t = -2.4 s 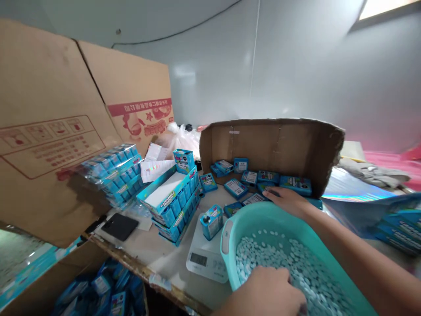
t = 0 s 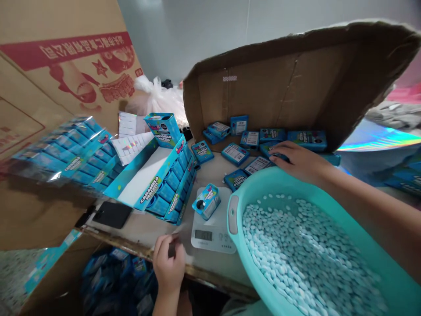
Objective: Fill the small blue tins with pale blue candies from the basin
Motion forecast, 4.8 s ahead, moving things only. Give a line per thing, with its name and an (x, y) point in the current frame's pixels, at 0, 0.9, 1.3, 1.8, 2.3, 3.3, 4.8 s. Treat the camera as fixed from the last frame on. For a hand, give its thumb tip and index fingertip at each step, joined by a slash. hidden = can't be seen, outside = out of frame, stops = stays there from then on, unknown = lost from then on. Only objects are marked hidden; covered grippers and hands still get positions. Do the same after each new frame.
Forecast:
small blue candy tin: (207, 201) (228, 199) (212, 201) (203, 203) stops
left hand: (176, 239)/(180, 236) (219, 211)/(240, 205) (210, 214)/(205, 200) (209, 213)/(191, 202) (315, 304)/(301, 288) (209, 216)/(173, 194) (218, 219)/(196, 201)
right hand: (271, 157)/(268, 155) (273, 156)/(271, 159) (272, 156)/(272, 161) (273, 156)/(271, 162) (273, 157)/(271, 162) (272, 157)/(267, 160) (271, 157)/(272, 163)

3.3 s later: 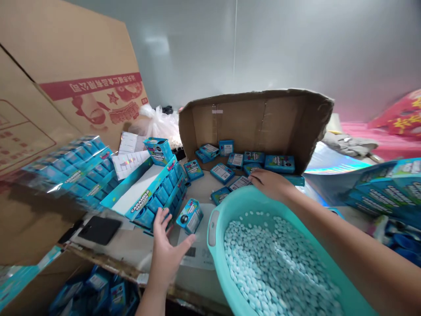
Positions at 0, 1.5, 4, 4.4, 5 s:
left hand: (191, 228)/(161, 207) (198, 231)/(180, 213) (185, 220)/(189, 212) (185, 220)/(186, 212) (187, 220)/(188, 219)

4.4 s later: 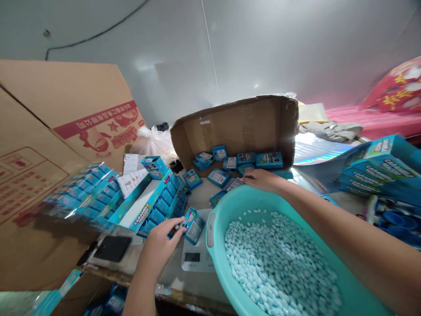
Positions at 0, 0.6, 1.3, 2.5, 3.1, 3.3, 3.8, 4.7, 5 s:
small blue candy tin: (192, 226) (193, 226) (192, 226) (193, 226) (193, 225) (193, 226) (173, 214) (141, 173) (150, 174)
left hand: (184, 227)/(185, 220) (185, 227)/(187, 225) (183, 231)/(182, 223) outside/(293, 307) (192, 236)/(195, 223) (179, 242)/(186, 232) (158, 221)/(155, 220) (149, 170)/(143, 170) (158, 172)/(152, 170)

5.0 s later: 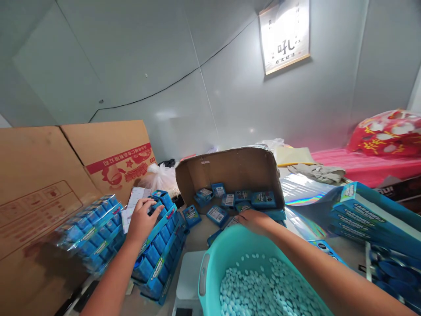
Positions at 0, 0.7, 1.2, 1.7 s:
left hand: (162, 205)/(157, 204) (170, 214)/(162, 223) (166, 220)/(161, 225) (145, 240)/(147, 239)

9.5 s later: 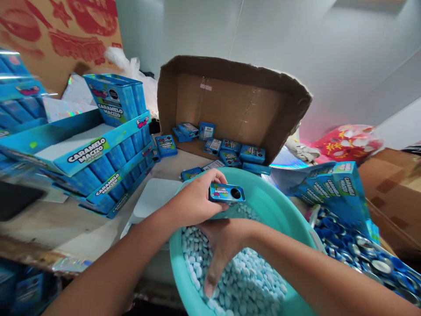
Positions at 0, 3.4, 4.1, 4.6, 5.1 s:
small blue candy tin: (226, 194) (229, 199) (229, 198) (221, 185) (220, 183)
handful of pale blue candies: hidden hidden hidden (206, 240) (248, 215)
left hand: (226, 206)/(227, 185) (230, 210)/(230, 190) (231, 210)/(230, 189) (225, 195)/(219, 174) (222, 195)/(218, 172)

